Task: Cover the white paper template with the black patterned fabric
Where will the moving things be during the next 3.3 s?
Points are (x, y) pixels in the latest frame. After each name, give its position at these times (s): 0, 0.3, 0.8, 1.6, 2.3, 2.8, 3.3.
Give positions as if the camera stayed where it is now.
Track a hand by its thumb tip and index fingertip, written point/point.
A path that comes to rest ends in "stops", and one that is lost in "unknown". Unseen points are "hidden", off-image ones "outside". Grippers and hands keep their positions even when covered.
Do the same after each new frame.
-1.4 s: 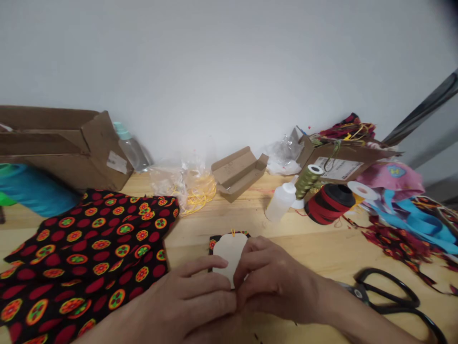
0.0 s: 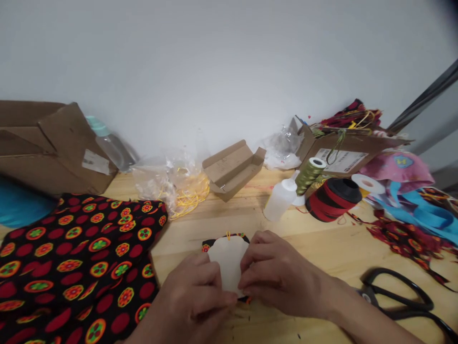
left hand: (231, 289)/(235, 309) (233, 291)/(237, 308) (232, 293)/(239, 306) (233, 295)/(236, 309) (224, 303)/(232, 306) unknown
right hand: (242, 290)/(241, 290) (242, 289)/(242, 291) (245, 290)/(242, 293) (239, 297)/(238, 302) (237, 296)/(238, 299) (234, 295)/(237, 300) (234, 290)/(234, 294)

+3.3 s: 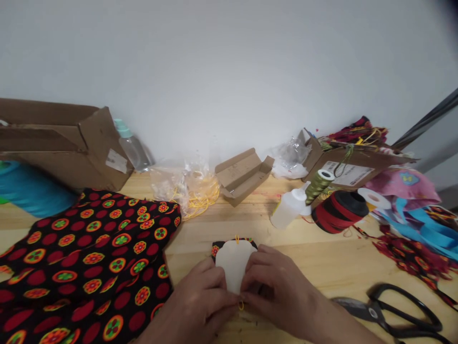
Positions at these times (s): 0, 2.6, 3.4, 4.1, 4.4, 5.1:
right hand: (243, 292)/(244, 297) (245, 305)/(238, 306) (268, 281)/(272, 285) (261, 254)/(264, 265) (271, 270)/(259, 288) (259, 301)/(243, 283)

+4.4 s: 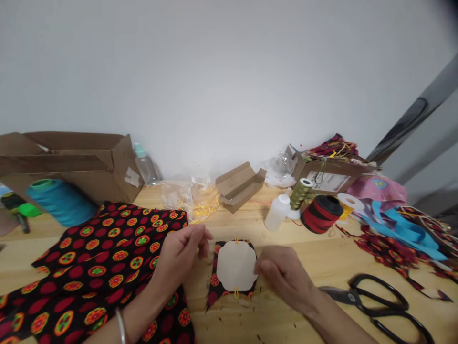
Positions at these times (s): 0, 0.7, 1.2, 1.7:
left hand: (207, 228)/(212, 240) (226, 254)/(232, 239) (226, 254)/(232, 239) (222, 247)/(217, 249)
right hand: (262, 257)/(254, 276) (253, 281)/(241, 271) (248, 291)/(236, 279) (258, 261)/(265, 263)

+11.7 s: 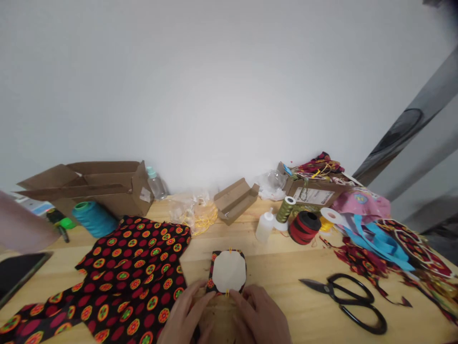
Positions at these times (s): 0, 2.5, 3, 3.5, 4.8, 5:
white plastic glue bottle: (265, 227) (265, 202) stops
right hand: (237, 317)/(229, 293) (262, 196)/(272, 181) (247, 236)/(252, 250) (245, 266)/(246, 251) (241, 267)/(257, 234) (243, 268)/(260, 233)

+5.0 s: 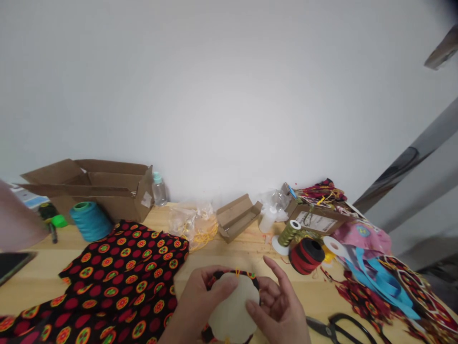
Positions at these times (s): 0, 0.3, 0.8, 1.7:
white paper template on black patterned fabric piece: (234, 308) (236, 306) (249, 285) (253, 278)
left hand: (240, 277)/(237, 274) (241, 276)/(234, 271) (244, 286)/(246, 274) (251, 294)/(247, 282)
right hand: (250, 300)/(266, 260) (251, 297)/(267, 259) (265, 280)/(279, 252) (270, 276)/(288, 251)

